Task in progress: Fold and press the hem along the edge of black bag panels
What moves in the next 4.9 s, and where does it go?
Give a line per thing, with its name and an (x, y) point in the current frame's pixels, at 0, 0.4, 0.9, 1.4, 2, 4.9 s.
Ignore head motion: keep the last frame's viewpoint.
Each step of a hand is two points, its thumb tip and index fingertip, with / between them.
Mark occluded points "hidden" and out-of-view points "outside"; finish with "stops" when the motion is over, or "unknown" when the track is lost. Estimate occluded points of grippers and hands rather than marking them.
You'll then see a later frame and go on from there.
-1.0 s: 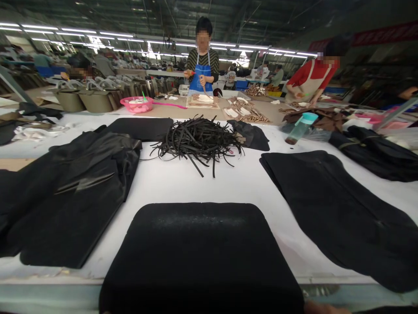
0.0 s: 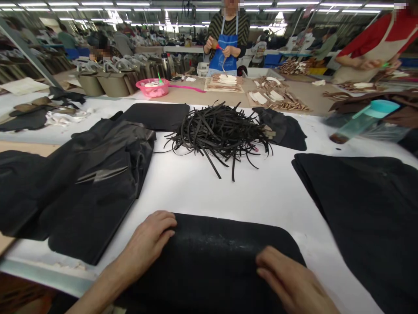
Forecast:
black bag panel with slit: (212, 269) (215, 273) (209, 274) (206, 270) (218, 269) (232, 251)
left hand: (172, 231)/(179, 230) (192, 223)/(200, 219) (195, 221)/(190, 225) (193, 210)/(189, 218) (194, 211)/(187, 220) unknown
right hand: (263, 272)/(260, 278) (220, 231)/(221, 225) (220, 218)/(223, 225) (225, 217)/(229, 224) (268, 231)/(272, 238) (295, 251)/(273, 226)

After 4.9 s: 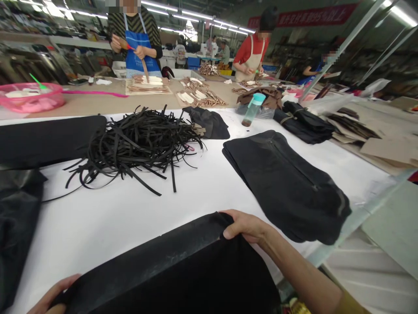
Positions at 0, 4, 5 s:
black bag panel with slit: (180, 279) (168, 305) (168, 305)

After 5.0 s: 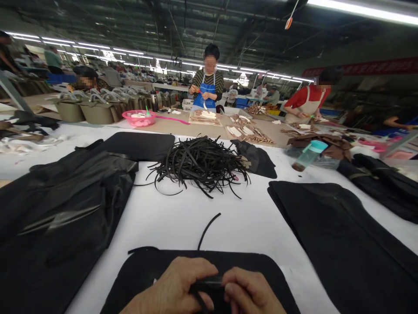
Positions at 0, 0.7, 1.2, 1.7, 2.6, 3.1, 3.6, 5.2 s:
thin black strip: (208, 283) (203, 304) (199, 290) (202, 290) (197, 299) (210, 293) (208, 290) (202, 289)
thin black strip: (144, 249) (92, 306) stops
left hand: (210, 298)/(219, 294) (148, 309)/outside unknown

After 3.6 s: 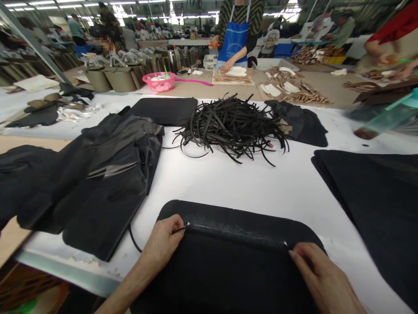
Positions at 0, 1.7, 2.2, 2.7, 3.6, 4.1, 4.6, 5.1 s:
right hand: (292, 254)/(295, 262) (297, 251)/(299, 263) (298, 251)/(298, 258) (285, 260)/(269, 243) (256, 262)/(238, 239) (284, 272)/(261, 247) (298, 275)/(274, 247) (315, 276)/(298, 256)

